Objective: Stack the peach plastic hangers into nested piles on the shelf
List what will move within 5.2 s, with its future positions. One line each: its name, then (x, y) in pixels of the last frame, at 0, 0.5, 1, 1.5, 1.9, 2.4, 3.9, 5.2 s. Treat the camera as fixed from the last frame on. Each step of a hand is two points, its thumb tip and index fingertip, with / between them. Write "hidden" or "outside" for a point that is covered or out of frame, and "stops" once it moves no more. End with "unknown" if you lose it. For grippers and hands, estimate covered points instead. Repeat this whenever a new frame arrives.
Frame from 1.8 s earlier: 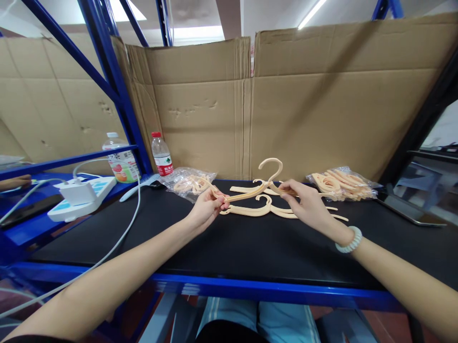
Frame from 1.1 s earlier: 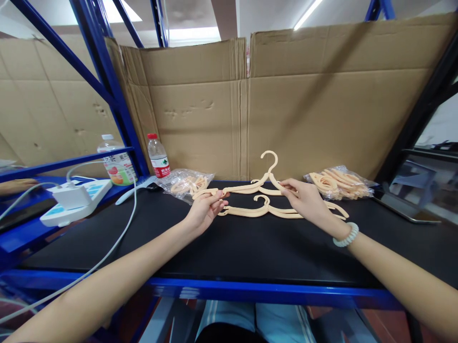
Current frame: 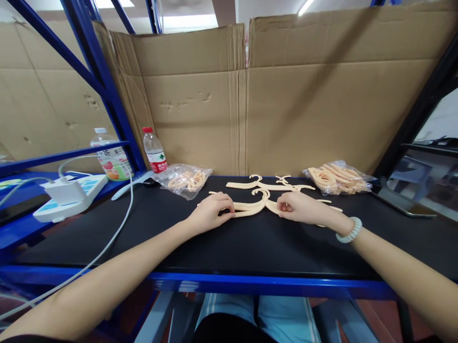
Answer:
small peach hanger end piece: (283, 178) (283, 178) (283, 178) (283, 178) (283, 178) (283, 178) (280, 179) (230, 185)
left hand: (234, 214)/(234, 217) (234, 216)/(235, 219) (229, 211)/(234, 215) (222, 201)/(230, 204) (219, 196)/(225, 198) (218, 197)/(225, 199) (224, 205)/(230, 210) (246, 185)/(244, 190)
right hand: (282, 211)/(281, 214) (288, 212)/(286, 215) (287, 211)/(284, 213) (293, 189)/(290, 193) (310, 172)/(311, 176) (308, 174)/(310, 178) (282, 180)/(274, 180) (248, 188)/(250, 192)

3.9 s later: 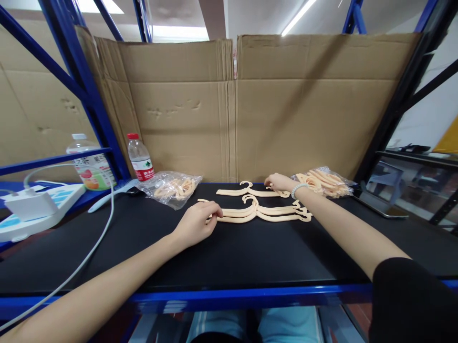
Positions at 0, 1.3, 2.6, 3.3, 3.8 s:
peach plastic hanger: (248, 191) (248, 191) (250, 172) (267, 182) (267, 185)
small peach hanger end piece: (270, 185) (220, 193) (208, 182) (197, 189) (203, 189)
left hand: (214, 215)/(221, 219) (236, 193)/(235, 198) (221, 189)/(221, 188) (216, 194)/(211, 192) (216, 199)/(208, 199)
right hand: (272, 186)/(265, 187) (239, 196)/(240, 200) (263, 181)/(262, 181) (277, 190)/(276, 193) (278, 192)/(275, 194)

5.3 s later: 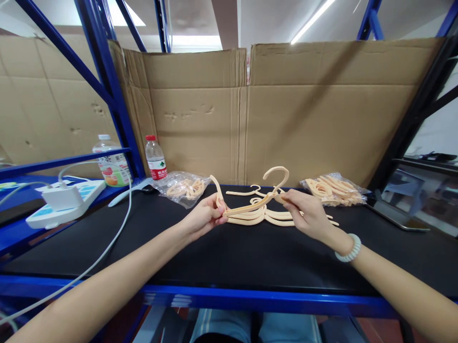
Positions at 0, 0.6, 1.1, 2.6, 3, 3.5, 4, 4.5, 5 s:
peach plastic hanger: (272, 195) (265, 188) (273, 181) (268, 220) (267, 216) stops
small peach hanger end piece: (218, 192) (206, 194) (219, 191) (209, 218) (211, 213) (212, 208) stops
left hand: (229, 212)/(220, 207) (222, 204)/(215, 200) (237, 217)/(237, 221) (251, 254)/(258, 234) (251, 251)/(256, 223) (249, 244)/(254, 219) (249, 241)/(251, 217) (248, 235)/(251, 214) (247, 240)/(253, 241)
right hand: (286, 203)/(277, 201) (281, 203)/(273, 195) (284, 196)/(278, 190) (266, 231)/(267, 211) (264, 224)/(266, 206) (263, 221)/(264, 206) (265, 220)/(266, 205) (266, 219)/(267, 204) (289, 181)/(285, 183)

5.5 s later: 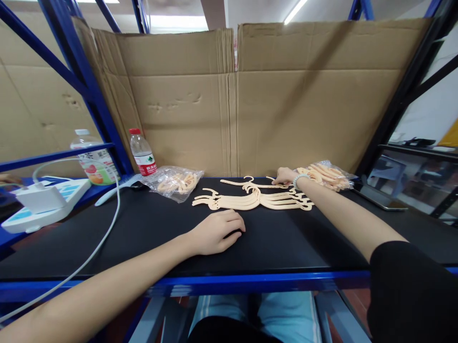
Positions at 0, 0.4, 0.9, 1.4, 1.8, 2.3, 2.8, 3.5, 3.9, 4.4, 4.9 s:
peach plastic hanger: (250, 183) (250, 183) (250, 183) (250, 183) (253, 182) (263, 163) (266, 179) (267, 182) (265, 183) (261, 180) (255, 177)
small peach hanger end piece: (274, 180) (271, 178) (243, 173) (215, 190) (209, 190) (204, 187) (201, 183) (207, 182) (208, 184) (202, 183) (196, 191)
left hand: (240, 235)/(246, 236) (240, 234)/(246, 237) (239, 211)/(240, 205) (233, 200)/(227, 205) (227, 195)/(222, 199) (225, 197)/(218, 193) (217, 186)/(214, 190) (218, 192)/(212, 195) (220, 195)/(215, 197) (219, 201)/(209, 195) (212, 193)/(204, 192)
right hand: (274, 185)/(279, 184) (274, 183)/(276, 183) (250, 178)/(249, 181) (250, 180)/(248, 181) (266, 186)/(265, 188) (282, 175)/(280, 173) (281, 189)/(279, 187) (280, 190)/(279, 189) (280, 189)/(278, 189) (277, 191)/(274, 189) (274, 193)/(270, 192)

